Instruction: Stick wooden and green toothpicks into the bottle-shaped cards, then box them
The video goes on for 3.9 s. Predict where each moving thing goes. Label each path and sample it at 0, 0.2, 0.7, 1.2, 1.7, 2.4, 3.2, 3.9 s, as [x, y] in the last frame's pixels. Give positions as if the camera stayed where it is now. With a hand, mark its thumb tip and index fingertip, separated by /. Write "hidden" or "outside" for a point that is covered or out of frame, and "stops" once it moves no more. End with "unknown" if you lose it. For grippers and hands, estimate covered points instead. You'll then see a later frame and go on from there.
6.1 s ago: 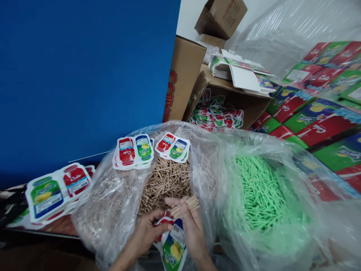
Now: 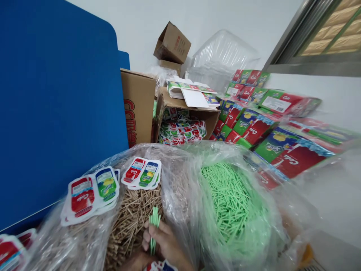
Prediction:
red and green bottle-shaped card: hidden [150, 269] [134, 250] [134, 249] [134, 249] [143, 257] [148, 264] [148, 268]
bunch of green toothpicks: [154, 228] [166, 222] [166, 240] [168, 244] [168, 243] [177, 222] [169, 229] hidden
right hand: [151, 226]/[145, 228] [161, 227]/[154, 229] [163, 242]/[154, 240] [164, 246]/[155, 244] [164, 245]/[155, 242] [172, 220]/[169, 219] [168, 224]/[163, 230] unknown

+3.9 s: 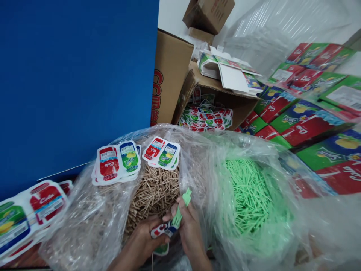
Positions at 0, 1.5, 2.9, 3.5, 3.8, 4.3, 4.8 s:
red and green bottle-shaped card: [162, 235] [152, 227] [111, 166] [113, 163] stops
red and green bottle-shaped card: [161, 152] [161, 152] [161, 152] [161, 152] [162, 154] [157, 155] outside
left hand: [165, 236]/[167, 236] [157, 230]/[159, 226] [102, 152]/[102, 150] [154, 146]/[152, 141] [155, 143]/[153, 140] [142, 148]/[146, 139] [123, 263]/outside

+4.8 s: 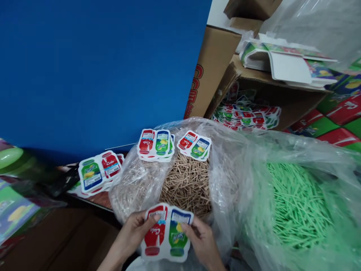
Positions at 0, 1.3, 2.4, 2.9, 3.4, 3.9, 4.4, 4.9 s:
red and green bottle-shaped card: [168, 232] [131, 222] [141, 226] [139, 222] [141, 224] [141, 224] [143, 224] [156, 226]
bunch of wooden toothpicks: hidden hidden hidden [197, 200] [200, 199] [184, 222] [191, 216] [197, 211]
left hand: [162, 217]/[162, 226] [127, 215]/[125, 212] [135, 220]/[133, 215] [133, 215]/[133, 211] [134, 216]/[133, 210] [135, 215]/[134, 211] [138, 217]/[136, 211] [151, 214]/[149, 213]
right hand: [182, 223]/[177, 224] [183, 217]/[184, 203] [191, 221]/[184, 205] [202, 207]/[195, 204] [198, 200]/[193, 201] [181, 219]/[178, 217] [191, 207]/[188, 204] [193, 205]/[190, 209]

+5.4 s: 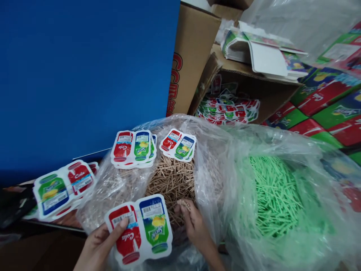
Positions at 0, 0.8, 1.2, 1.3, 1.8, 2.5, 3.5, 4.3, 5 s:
red and green bottle-shaped card: [139, 230] [148, 210] [151, 211] [153, 213] [155, 212] [168, 225] [165, 241] [169, 241] [171, 242]
bunch of wooden toothpicks: [184, 205] [191, 206] [194, 211] [194, 212] [195, 213] [203, 208] [194, 202] [194, 205] [188, 204]
left hand: [132, 221]/[132, 219] [146, 204]/[140, 205] [152, 205]/[146, 205] [153, 203]/[147, 203] [155, 203]/[149, 207] [168, 207]/[164, 215] [167, 220]/[161, 231] [169, 223]/[167, 227] [172, 227]/[172, 228]
right hand: [183, 206]/[176, 206] [188, 207]/[181, 202] [190, 212]/[184, 205] [191, 213]/[184, 206] [191, 213]/[186, 206] [199, 208]/[192, 202] [193, 194]/[187, 191] [193, 195]/[188, 192] [185, 193]/[183, 192]

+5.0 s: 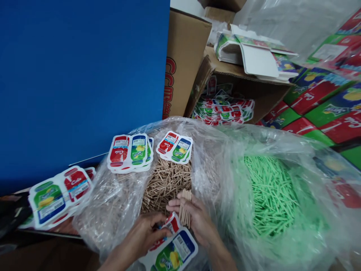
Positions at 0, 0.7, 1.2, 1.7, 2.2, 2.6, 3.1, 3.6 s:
red and green bottle-shaped card: [169, 246] [174, 249] [174, 248] [167, 228] [173, 224] [172, 234] [171, 225] [171, 223]
bunch of wooden toothpicks: [185, 207] [181, 203] [190, 204] [198, 210] [185, 207] [184, 204] [185, 216] hidden
left hand: [170, 230]/[171, 232] [172, 234]/[172, 236] [170, 225]/[169, 235] [166, 222]/[162, 225] [172, 228]/[174, 219] [171, 230]/[173, 222] [170, 218]/[178, 216] [167, 213]/[175, 212]
right hand: [181, 196]/[180, 195] [177, 193]/[177, 191] [189, 194]/[186, 193] [195, 201]/[192, 199] [180, 193]/[177, 195] [179, 194]/[175, 198] [178, 218]/[169, 213] [182, 232]/[176, 209]

